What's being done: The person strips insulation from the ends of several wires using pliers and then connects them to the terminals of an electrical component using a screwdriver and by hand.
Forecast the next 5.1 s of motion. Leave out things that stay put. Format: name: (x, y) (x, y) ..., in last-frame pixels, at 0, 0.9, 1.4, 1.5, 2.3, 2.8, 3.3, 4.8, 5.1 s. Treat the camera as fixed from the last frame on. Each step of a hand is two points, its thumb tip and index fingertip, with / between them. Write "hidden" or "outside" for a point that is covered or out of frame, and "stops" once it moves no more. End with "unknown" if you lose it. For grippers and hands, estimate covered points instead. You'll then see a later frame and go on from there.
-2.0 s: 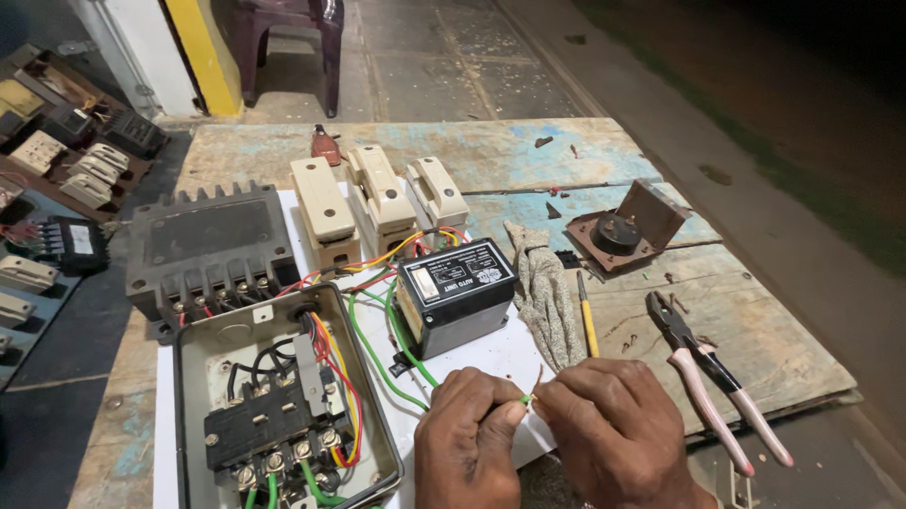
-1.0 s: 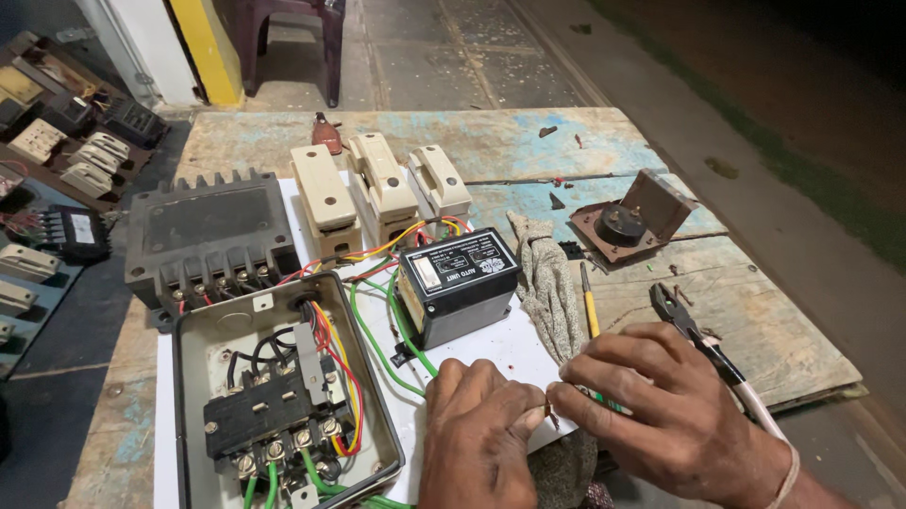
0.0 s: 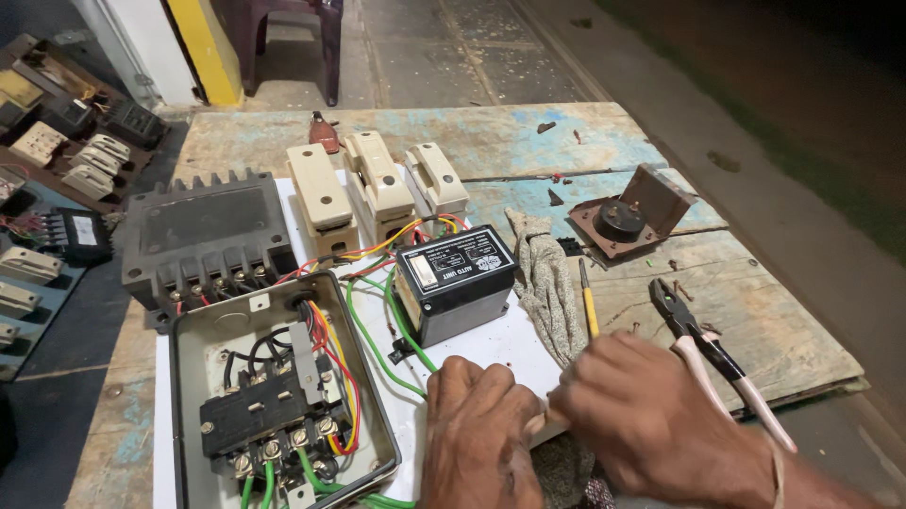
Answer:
left hand: (520, 445)/(529, 418) (515, 445)/(524, 425) (526, 436)/(530, 423) (527, 435)/(529, 425) (542, 414)/(545, 406) (541, 409)/(542, 405) (528, 415)/(531, 404) (531, 414)/(535, 415) (533, 418)/(535, 414)
right hand: (555, 408)/(566, 400) (553, 405)/(572, 426) (589, 428)/(592, 378) (573, 431)/(572, 397) (638, 372)/(611, 384) (559, 424)/(557, 401) (573, 398)/(557, 437) (553, 437)/(560, 407) (563, 416)/(569, 408)

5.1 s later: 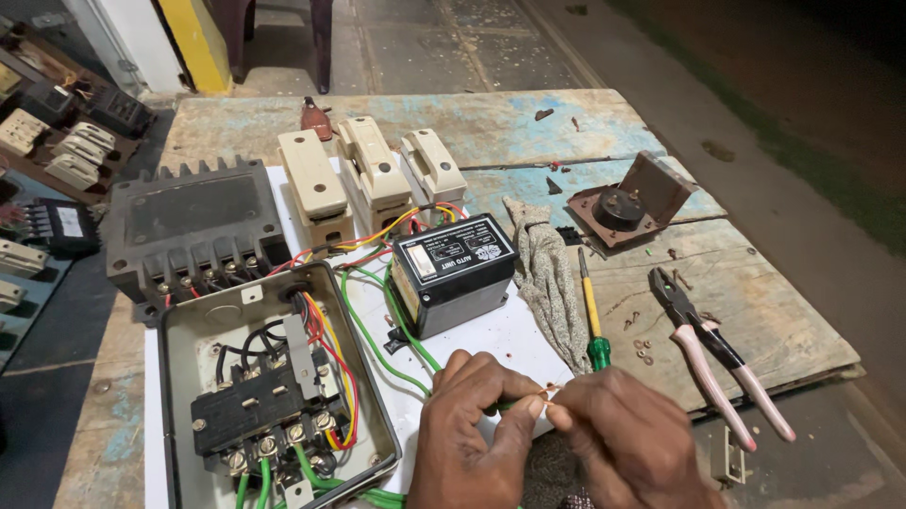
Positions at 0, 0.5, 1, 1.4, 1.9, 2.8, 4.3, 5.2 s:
green insulated wire with bare copper end: (430, 359) (429, 359) (430, 359) (432, 357) (422, 344) (402, 314) (399, 325) (409, 332)
screwdriver with green handle and yellow shaft: (596, 329) (596, 329) (596, 329) (596, 329) (629, 304) (553, 340) (558, 353) (553, 378)
left hand: (532, 410)/(535, 407) (530, 406)/(532, 403) (532, 416)/(535, 413) (531, 394)/(536, 381) (511, 370)/(524, 361) (490, 328)/(506, 310) (511, 339)/(521, 329) (521, 338)/(540, 340)
right hand: (564, 408)/(569, 400) (576, 424)/(574, 388) (565, 401)/(557, 417) (605, 324)/(621, 333) (624, 317)/(625, 327) (548, 352)/(532, 337) (533, 344)/(538, 324) (548, 288)/(557, 323)

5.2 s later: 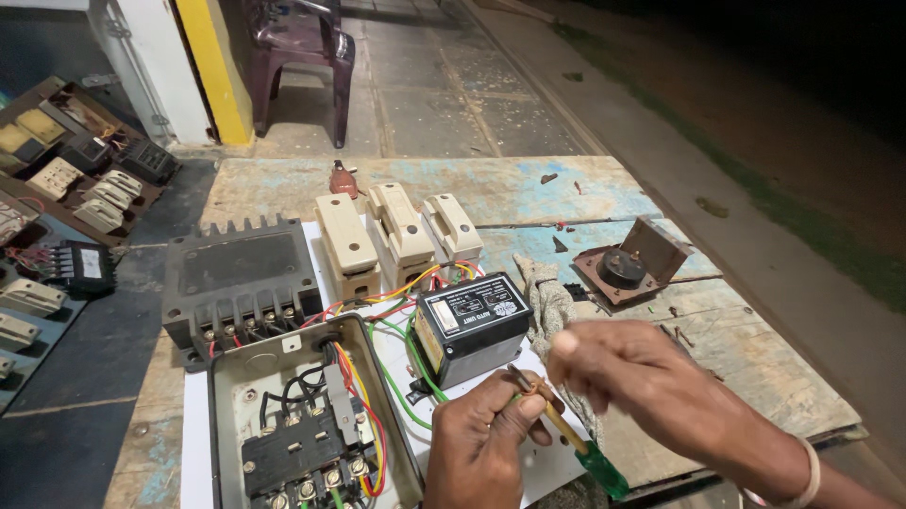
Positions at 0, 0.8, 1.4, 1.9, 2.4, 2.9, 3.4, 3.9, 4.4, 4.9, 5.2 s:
green insulated wire with bare copper end: (432, 385) (431, 388) (438, 390) (440, 396) (443, 400) (440, 388) (443, 390) (438, 387) (440, 387) (445, 388) (449, 393)
screwdriver with green handle and yellow shaft: (569, 433) (563, 449) (565, 454) (564, 461) (562, 466) (549, 464) (539, 462) (529, 463) (522, 466) (527, 463) (533, 460)
pliers with pink handles: (706, 387) (706, 387) (706, 387) (706, 387) (706, 387) (705, 393) (744, 377) (661, 442) (656, 412) (658, 416) (663, 461)
left hand: (535, 393)/(553, 395) (544, 403)/(560, 408) (547, 412)/(554, 417) (553, 425)/(549, 438) (554, 424)/(558, 436) (544, 412)/(552, 431) (546, 405)/(554, 421) (540, 406)/(544, 408) (540, 409)/(546, 415) (545, 406)/(549, 423) (548, 411)/(551, 433)
right hand: (560, 347)/(569, 380) (572, 404)/(560, 377) (594, 368)/(575, 362) (593, 430)/(568, 394) (612, 369)/(599, 409) (696, 426)/(720, 391) (775, 392)/(721, 372) (706, 503)/(656, 411) (661, 446)/(660, 360) (676, 445)/(666, 371) outside/(665, 487)

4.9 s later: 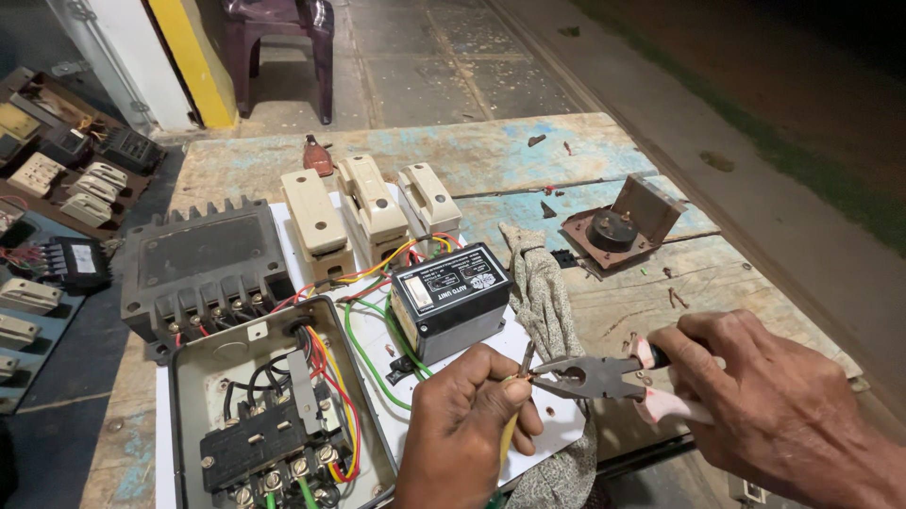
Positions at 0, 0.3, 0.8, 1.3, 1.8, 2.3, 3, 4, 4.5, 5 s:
pliers with pink handles: (644, 382) (651, 426) (664, 413) (632, 395) (642, 427) (666, 411) (633, 399) (647, 439) (634, 400) (632, 404)
right hand: (666, 409)/(655, 334) (683, 477)/(657, 450) (677, 452)/(663, 395) (654, 440)/(647, 355) (659, 464)/(634, 416) (717, 472)/(678, 446) (662, 447)/(648, 359) (701, 485)/(652, 465) (664, 448)/(654, 361) (666, 437)/(662, 364)

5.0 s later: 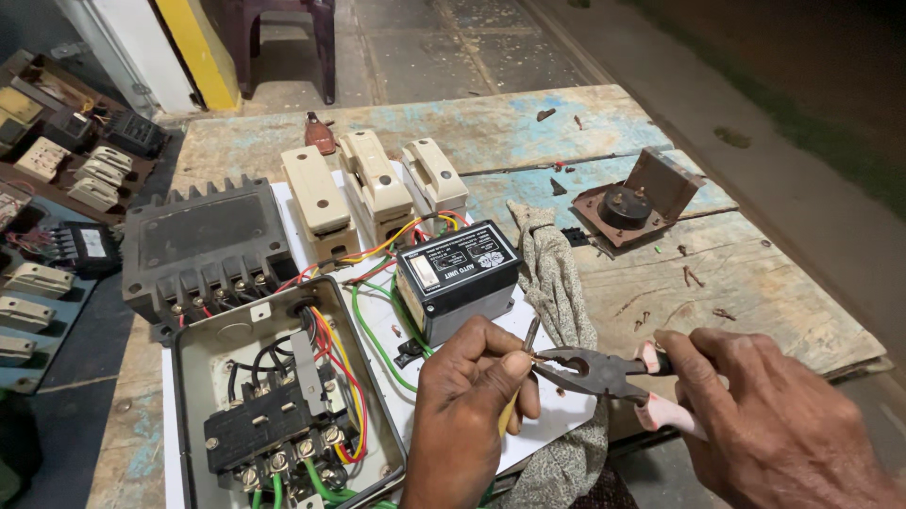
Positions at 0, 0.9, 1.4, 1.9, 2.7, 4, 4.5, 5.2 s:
screwdriver with green handle and yellow shaft: (505, 414) (509, 413) (504, 413) (519, 420) (504, 413) (503, 412) (514, 417) (525, 406)
pliers with pink handles: (648, 383) (655, 419) (644, 388) (663, 431) (642, 389) (639, 388) (658, 427) (711, 309)
left hand: (527, 357)/(528, 366) (527, 353)/(531, 361) (521, 354)/(526, 360) (537, 363)/(540, 375) (522, 354)/(527, 364) (519, 354)/(525, 364) (533, 358)/(538, 368) (519, 344)/(519, 345)
right hand: (682, 417)/(679, 343) (671, 466)/(637, 396) (668, 431)/(667, 345) (702, 442)/(648, 438) (665, 429)/(663, 343) (662, 430)/(657, 343) (703, 461)/(651, 465) (718, 342)/(726, 312)

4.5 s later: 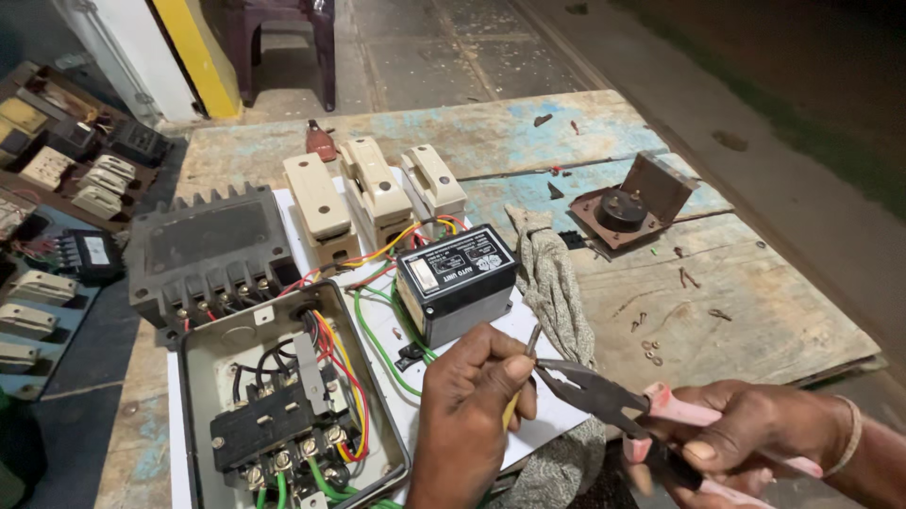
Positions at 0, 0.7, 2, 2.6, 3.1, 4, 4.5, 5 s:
green insulated wire with bare copper end: (426, 348) (415, 336) (418, 337) (423, 345) (438, 360) (447, 356) (444, 359) (441, 360)
screwdriver with green handle and yellow shaft: (508, 413) (519, 402) (586, 414) (656, 361) (615, 334) (610, 318) stops
pliers with pink handles: (650, 421) (700, 307) stops
left hand: (527, 355)/(531, 365) (512, 342)/(512, 343) (519, 352)/(520, 340) (540, 355)/(543, 354) (557, 368)/(559, 348) (559, 374)/(563, 373) (552, 370)/(553, 368) (553, 372)/(553, 372)
right hand: (693, 454)/(643, 459) (707, 338)/(715, 309) (590, 409)/(600, 449) (651, 358)/(639, 318) (621, 329)/(630, 291) (582, 373)/(572, 349) (579, 365)/(574, 350) (588, 376)/(575, 367)

